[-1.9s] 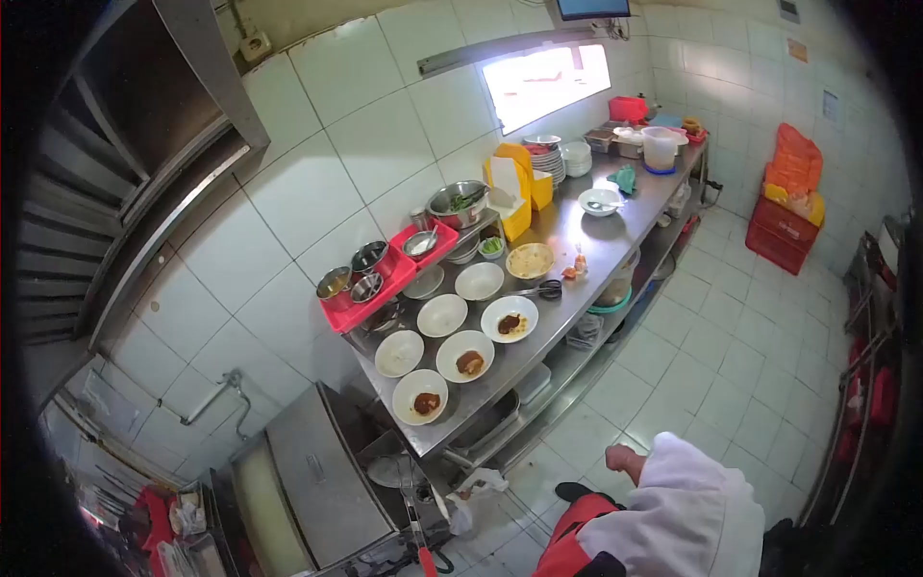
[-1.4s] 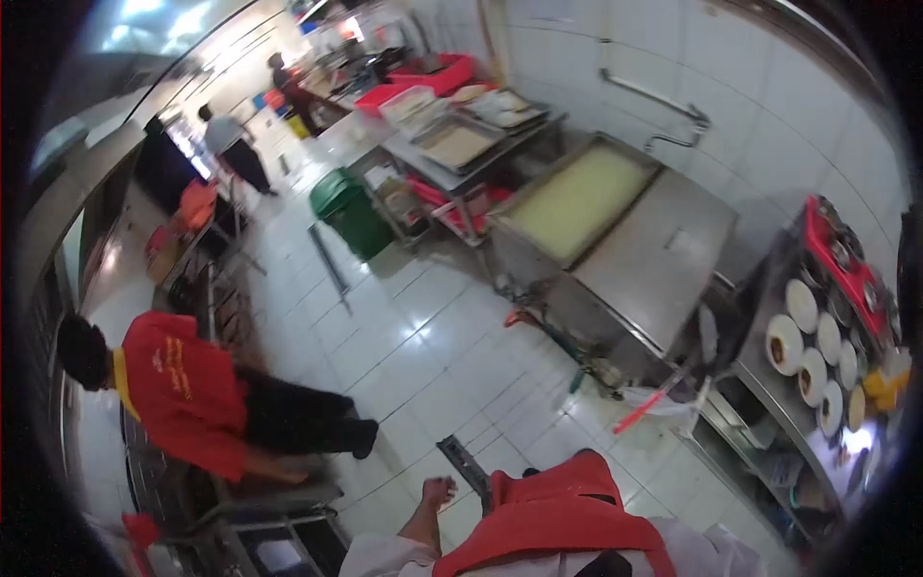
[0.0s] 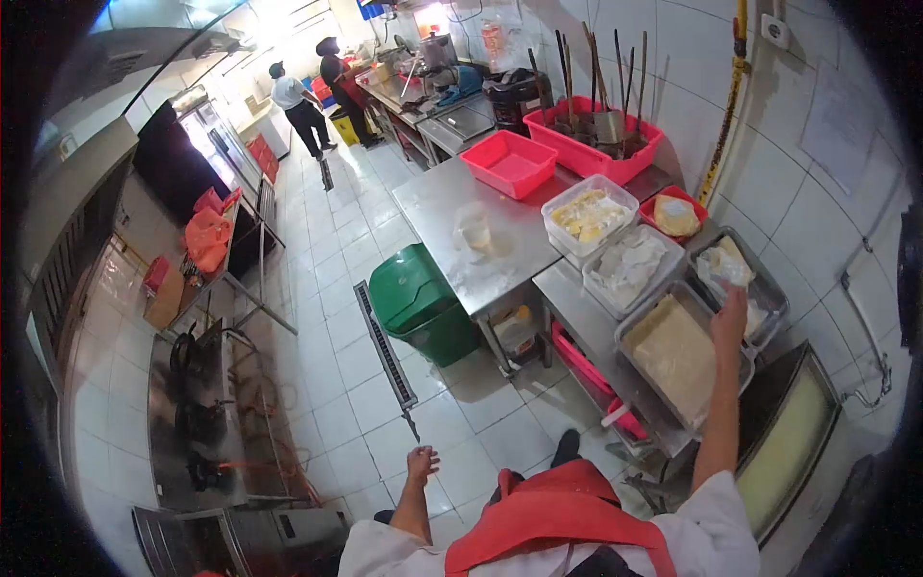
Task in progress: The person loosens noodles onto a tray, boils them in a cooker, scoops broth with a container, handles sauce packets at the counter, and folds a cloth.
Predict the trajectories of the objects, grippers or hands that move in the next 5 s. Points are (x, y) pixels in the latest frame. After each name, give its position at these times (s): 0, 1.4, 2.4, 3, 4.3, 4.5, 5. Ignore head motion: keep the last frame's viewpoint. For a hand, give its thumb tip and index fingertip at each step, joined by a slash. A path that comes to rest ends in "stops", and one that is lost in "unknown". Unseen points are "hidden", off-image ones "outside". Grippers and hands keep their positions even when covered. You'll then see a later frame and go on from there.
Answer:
clear plastic bag of noodles: (724, 268) (693, 373) (702, 312) (723, 275) stops
portion of yellow noodles: hidden hidden hidden (685, 354) (698, 317) (706, 337) (683, 348)
left hand: (430, 449)/(430, 449) (686, 342)/(688, 325) (707, 271)/(707, 268) (654, 331)/(657, 328) (688, 315)/(691, 312) (692, 328)/(696, 333) (681, 330)/(683, 334)
right hand: (723, 308)/(724, 286) (697, 374)/(697, 366) (710, 304)/(713, 299) (683, 359)/(701, 348) (693, 322)/(711, 308) (690, 329)/(712, 313) (693, 352)/(718, 331)

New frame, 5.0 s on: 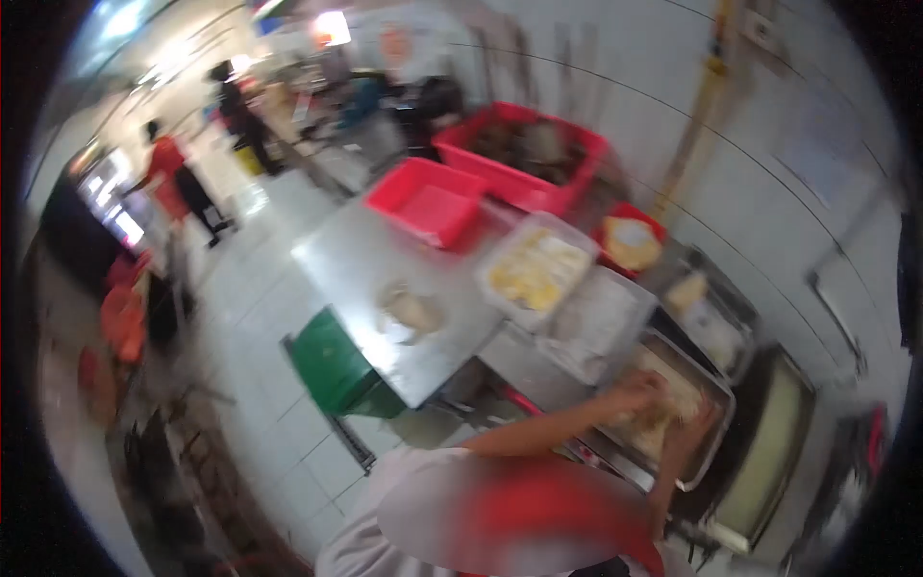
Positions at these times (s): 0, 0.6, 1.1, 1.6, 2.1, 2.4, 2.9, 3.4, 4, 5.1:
portion of yellow noodles: (666, 410) (661, 408) (674, 407) (683, 398) (669, 406) (664, 414) (664, 414) (664, 414) (665, 412) (665, 405)
noodle basket with wooden handle: (544, 144) (544, 144) (544, 144) (534, 135) (534, 144) (476, 182) (459, 248) (453, 254) (469, 249) (462, 255)
left hand: (663, 394)/(664, 393) (649, 373)/(649, 378) (651, 267)/(653, 270) (536, 136)/(538, 118) (527, 147)/(529, 134) (475, 194)/(475, 179) (458, 270)/(461, 265) (459, 280)/(466, 270) (486, 261)/(483, 245) (592, 313)/(602, 303)
right hand: (679, 417)/(705, 392) (683, 421)/(694, 400) (692, 416)/(710, 390) (691, 415)/(714, 398) (670, 418)/(691, 407) (675, 364)/(686, 363) (616, 378)/(608, 327) (630, 394)/(619, 354) (675, 432)/(697, 407) (668, 418)/(685, 395)

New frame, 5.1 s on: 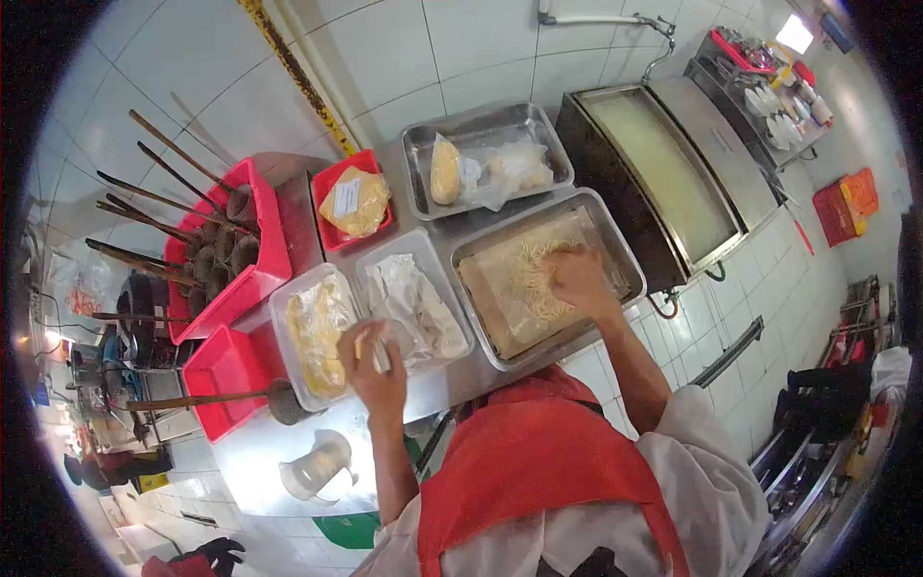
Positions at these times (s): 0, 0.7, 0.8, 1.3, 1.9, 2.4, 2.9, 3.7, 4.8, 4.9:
portion of yellow noodles: (542, 278) (537, 313) (535, 312) (369, 371) (272, 422) (406, 341) (667, 170) (686, 177) hidden hidden
noodle basket with wooden handle: (284, 401) (284, 401) (284, 401) (284, 401) (279, 404) (162, 393) (667, 163) (687, 173) (692, 168) (692, 168)
left hand: (388, 344)/(383, 331) (534, 360)/(524, 338) (534, 359)/(526, 330) (342, 383)/(361, 341) (246, 428)/(254, 411) (235, 449)/(232, 436) (230, 388)/(229, 372) (409, 380)/(391, 365) (522, 296)/(503, 288) (577, 269)/(554, 261)
right hand: (558, 285)/(547, 254) (553, 324)/(540, 291) (557, 322)/(540, 293) (368, 386)/(331, 370) (253, 402)/(240, 397) (114, 352)/(123, 344) (716, 75)/(716, 81) (707, 136)/(707, 137) (770, 248)/(772, 242) (786, 236)/(791, 232)

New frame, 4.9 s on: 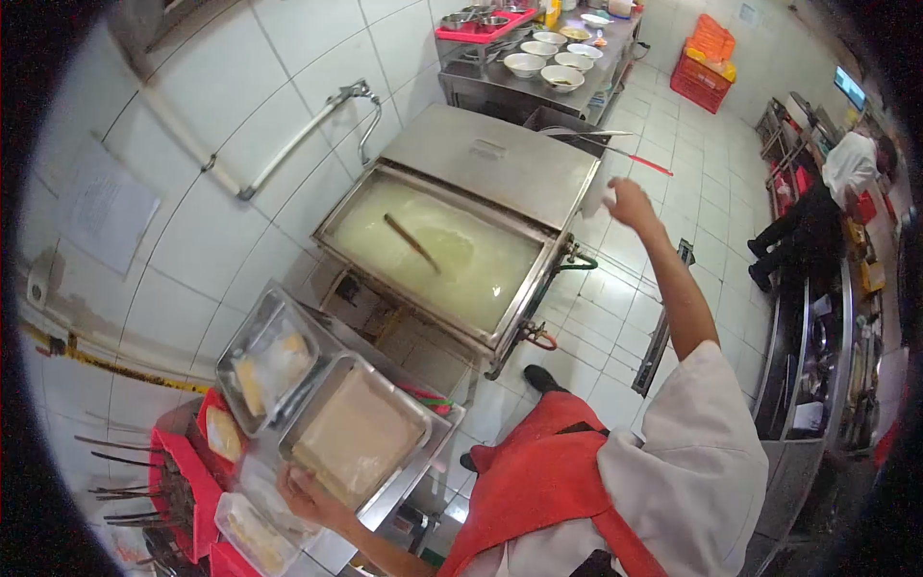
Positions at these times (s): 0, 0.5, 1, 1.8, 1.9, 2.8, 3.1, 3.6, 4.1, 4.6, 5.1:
noodle basket with wooden handle: (415, 247) (420, 250) (404, 249) (396, 244) (394, 245) (444, 283) (439, 289) stops
mesh skimmer with red handle: (606, 146) (592, 147) (534, 185) (521, 275) (521, 273) (461, 230) (430, 219) (416, 231) (437, 219) (595, 115) (586, 148)
left hand: (294, 474)/(287, 468) (407, 229)/(392, 223) (385, 228)/(384, 228) (383, 226)/(384, 228) (382, 229)/(383, 232) (431, 272)/(426, 276) (437, 300)/(418, 295) (513, 477)/(511, 477) (569, 454)/(564, 457) (517, 429)/(516, 433) (549, 443)/(548, 446)
right hand: (605, 200)/(610, 188) (629, 170)/(632, 170) (623, 183)/(624, 179) (593, 254)/(610, 258) (595, 258)/(610, 265) (497, 223)/(505, 231) (457, 213)/(464, 221) (440, 229)/(451, 238) (498, 210)/(509, 220) (638, 147)/(645, 155) (626, 169)/(631, 172)

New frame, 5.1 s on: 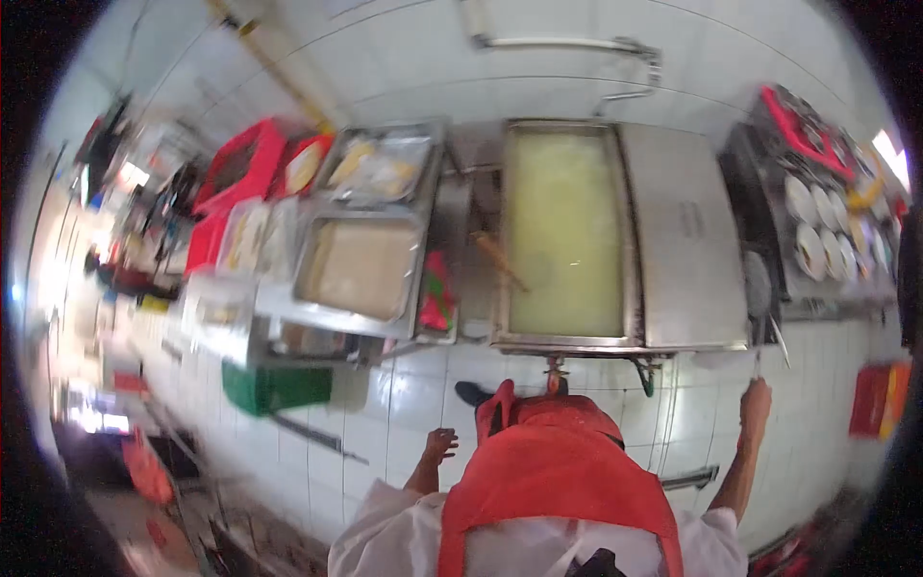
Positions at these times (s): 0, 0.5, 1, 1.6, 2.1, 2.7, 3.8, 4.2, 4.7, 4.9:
pink plastic dipper: hidden (389, 350) (394, 347) (400, 343) (390, 342) (387, 371) (448, 431) (436, 422) (459, 421) (519, 421)
clear packet of brown sauce: hidden hidden hidden hidden hidden (383, 368) (445, 431) (427, 427) (448, 434) (537, 455)
left hand: (453, 430)/(451, 430) (397, 355)/(383, 350) (405, 347)/(403, 342) (404, 349)/(403, 350) (394, 342)/(392, 353) (388, 412)/(388, 420) (436, 480)/(427, 481) (428, 474)/(420, 475) (441, 475)/(432, 475) (473, 472)/(461, 470)
right hand: (750, 382)/(750, 389) (750, 375)/(764, 361) (596, 417)/(597, 409) (436, 392)/(441, 390) (446, 405)/(448, 404) (437, 431)/(439, 428) (447, 428)/(451, 422) (429, 422)/(435, 413) (465, 421)/(471, 420) (560, 449)/(562, 442)

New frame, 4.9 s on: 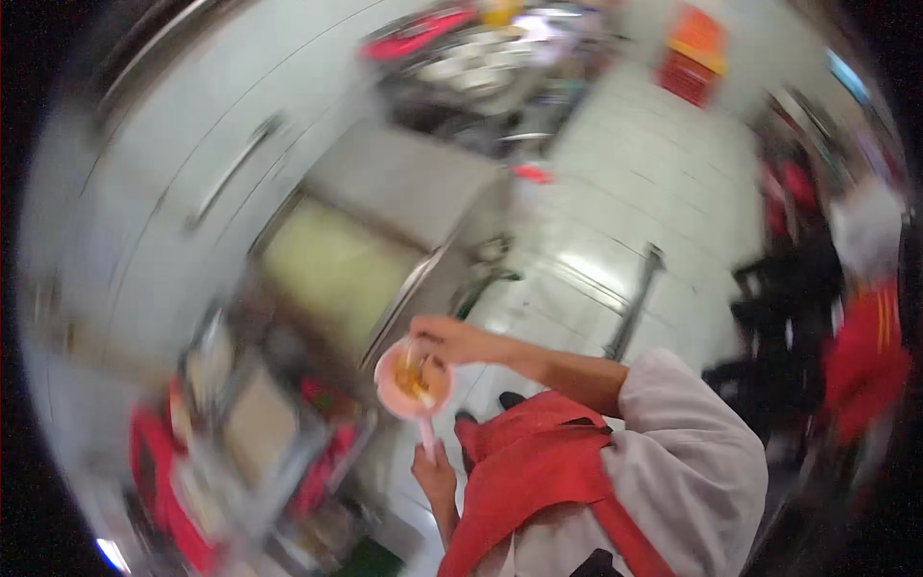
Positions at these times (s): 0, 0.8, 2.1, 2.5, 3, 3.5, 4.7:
pink plastic dipper: (414, 382) (620, 304) (491, 122) (486, 99) (366, 171) (307, 263) (289, 234)
clear packet of brown sauce: (414, 371) (738, 444) (695, 273) (683, 258) (660, 215) (619, 194) (615, 210)
left hand: (440, 445)/(437, 455) (570, 346)/(558, 357) (471, 147)/(481, 155) (472, 132)/(486, 134) (385, 214)/(380, 225) (303, 268)/(295, 272) (297, 238)/(293, 244)
right hand: (415, 348)/(417, 346) (746, 444)/(749, 444) (713, 271)/(709, 272) (699, 251)/(697, 253) (668, 203)/(669, 205) (630, 180)/(628, 185) (626, 195)/(625, 198)

